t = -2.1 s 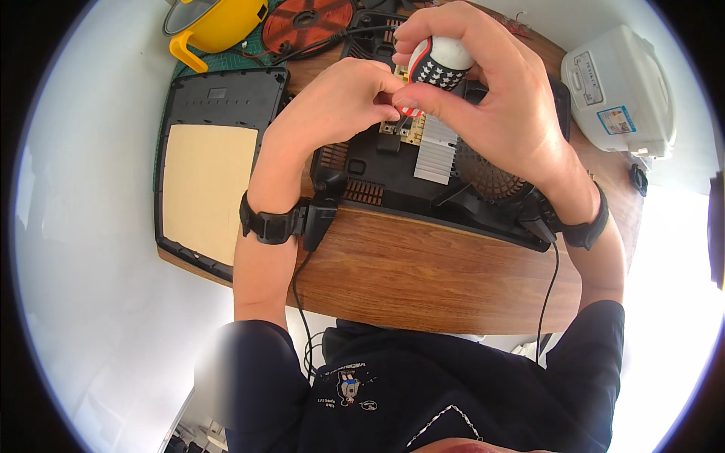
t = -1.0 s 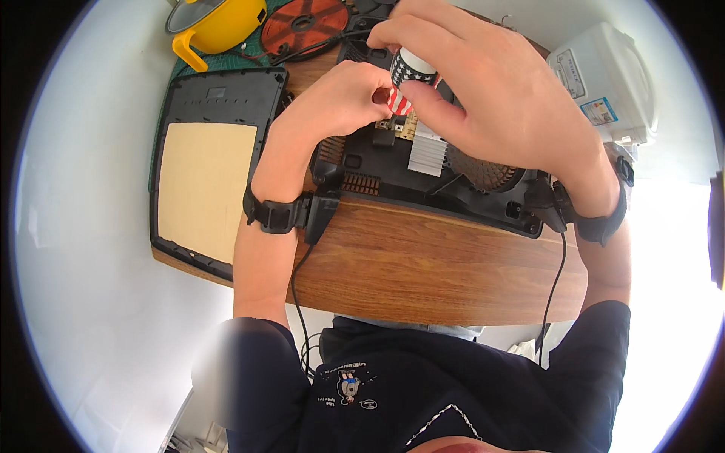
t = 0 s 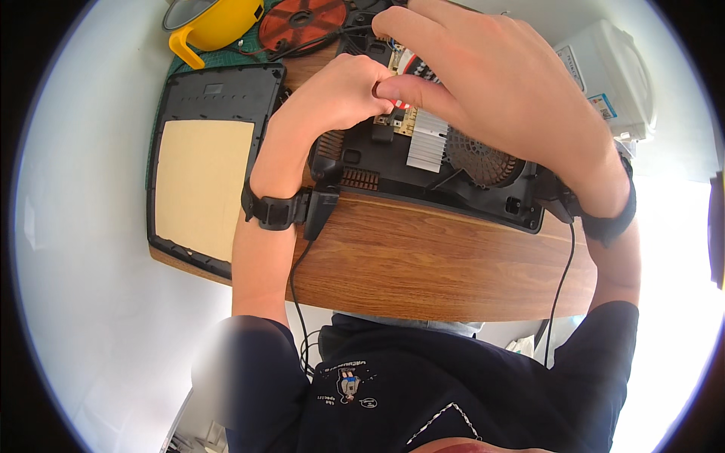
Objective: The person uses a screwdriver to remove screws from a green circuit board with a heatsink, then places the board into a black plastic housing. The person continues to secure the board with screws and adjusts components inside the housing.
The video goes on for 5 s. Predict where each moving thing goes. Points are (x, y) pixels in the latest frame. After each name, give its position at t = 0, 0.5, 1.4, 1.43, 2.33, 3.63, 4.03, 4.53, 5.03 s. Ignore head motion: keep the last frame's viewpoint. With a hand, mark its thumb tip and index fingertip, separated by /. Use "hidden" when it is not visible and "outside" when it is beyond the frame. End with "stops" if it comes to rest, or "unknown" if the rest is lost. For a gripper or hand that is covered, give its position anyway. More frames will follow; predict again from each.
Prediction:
stars-and-stripes screwdriver: (412, 77) (407, 75) (415, 74) (412, 78) (400, 77) (418, 56) (548, 79) (562, 95) (557, 101)
left hand: (387, 100)/(383, 95) (384, 103)/(380, 96) (392, 101)/(387, 94) (391, 102)/(386, 95) (386, 103)/(383, 99) (387, 103)/(387, 97) (385, 110)/(379, 101) (382, 121)/(376, 103) (381, 123)/(374, 105)
right hand: (416, 83)/(415, 51) (422, 74)/(423, 47) (417, 91)/(413, 42) (414, 94)/(410, 45) (414, 85)/(402, 48) (429, 74)/(431, 27) (587, 73)/(590, 45) (602, 89)/(601, 68) (595, 96)/(596, 78)

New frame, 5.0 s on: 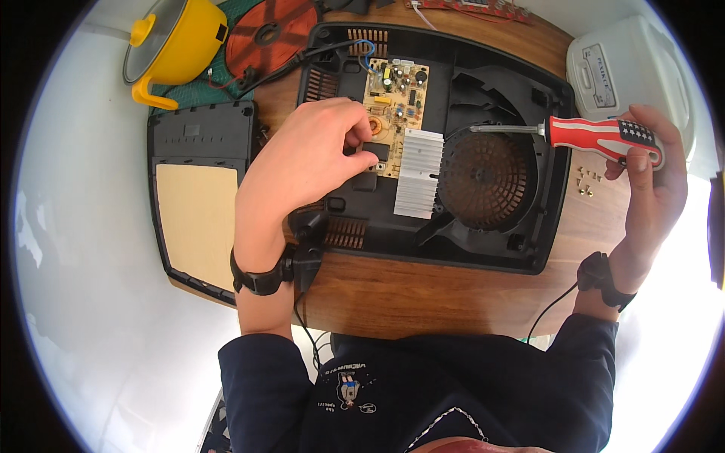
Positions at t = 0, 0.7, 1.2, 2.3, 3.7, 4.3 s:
stars-and-stripes screwdriver: (578, 134) (568, 133) (558, 133) (503, 95) (505, 104) (505, 103)
left hand: (367, 157)/(357, 138) (365, 162)/(355, 142) (321, 88)/(330, 64) (358, 55)/(354, 51) (393, 82)/(401, 62) (395, 81)/(402, 61)
right hand: (628, 140)/(631, 106) (620, 140)/(623, 108) (611, 142)/(609, 114) (532, 144)/(549, 83) (538, 153)/(541, 102) (536, 146)/(542, 98)

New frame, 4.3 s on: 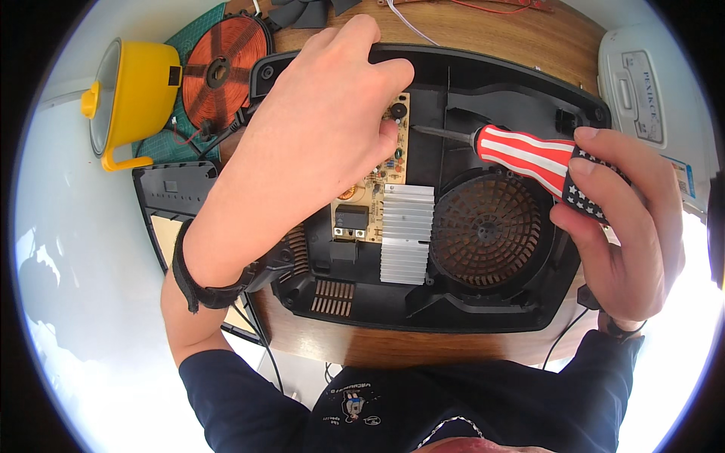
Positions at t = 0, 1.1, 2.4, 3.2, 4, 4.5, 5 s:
left hand: (376, 113)/(380, 88) (369, 113)/(382, 85) (358, 104)/(355, 86) (339, 109)/(347, 92) (334, 142)/(323, 98) (335, 138)/(323, 98) (343, 147)/(354, 85)
right hand: (558, 211)/(576, 157) (555, 211)/(573, 160) (590, 199)/(588, 151) (592, 197)/(590, 148) (576, 206)/(587, 157) (571, 212)/(585, 159) (573, 215)/(589, 160)

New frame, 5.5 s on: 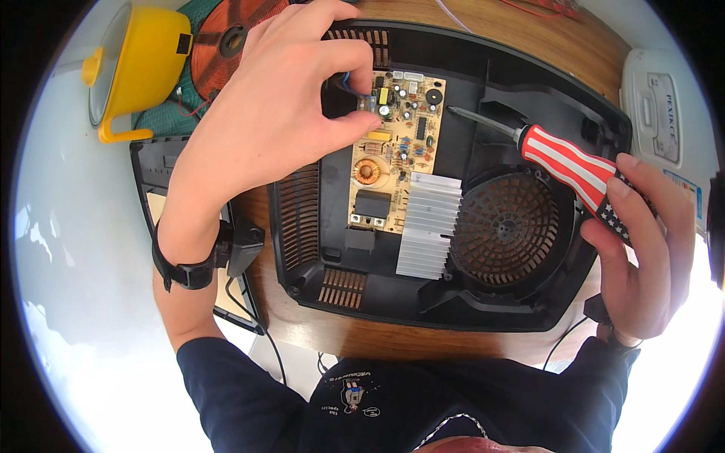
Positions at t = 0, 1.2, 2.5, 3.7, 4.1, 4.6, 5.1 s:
stars-and-stripes screwdriver: (552, 154) (556, 141) (558, 177) (543, 133) (541, 133) (544, 131) (546, 128)
left hand: (353, 108)/(357, 71) (353, 110)/(386, 69) (357, 111)/(390, 70) (344, 115)/(375, 69) (343, 116)/(373, 70) (345, 118)/(380, 70) (342, 113)/(381, 64)
right hand: (590, 229)/(611, 176) (590, 223)/(616, 165) (599, 229)/(591, 175) (552, 168)/(572, 131) stops

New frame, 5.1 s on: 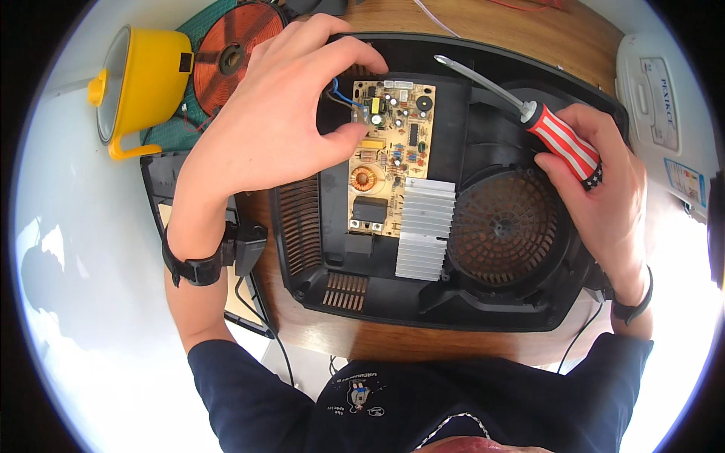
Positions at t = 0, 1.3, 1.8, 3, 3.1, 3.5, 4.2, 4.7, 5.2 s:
stars-and-stripes screwdriver: (537, 119) (540, 118) (541, 117) (476, 218) (475, 225) (434, 285) (409, 277) (389, 300) (383, 301)
left hand: (336, 120)/(369, 70) (333, 113)/(376, 77) (355, 99)/(347, 80) (357, 172)/(371, 158) (358, 175)/(374, 160) (370, 164)/(373, 150) (378, 160)/(376, 151) (366, 186)/(368, 170) (368, 181)/(369, 165)
right hand: (542, 158)/(562, 119) (545, 157)/(564, 121) (547, 155)/(565, 121) (531, 255)/(541, 227) (530, 257)/(538, 232) (456, 296)/(461, 269) (430, 285)/(433, 258) (408, 320)/(423, 292) (408, 320)/(411, 294)

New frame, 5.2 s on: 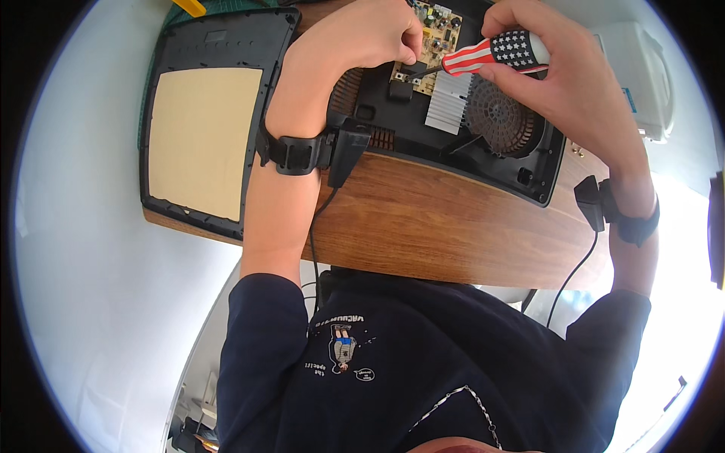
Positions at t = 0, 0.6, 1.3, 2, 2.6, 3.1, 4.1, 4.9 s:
stars-and-stripes screwdriver: (476, 57) (434, 49) (446, 27) (448, 34) (452, 34) (453, 40) (460, 48) (456, 43)
right hand: (491, 71)/(502, 36) (436, 47)/(468, 24) (442, 29)/(458, 10) (468, 44)/(465, 10) (422, 25)/outside (439, 7)/outside (489, 53)/(494, 7) (465, 36)/outside

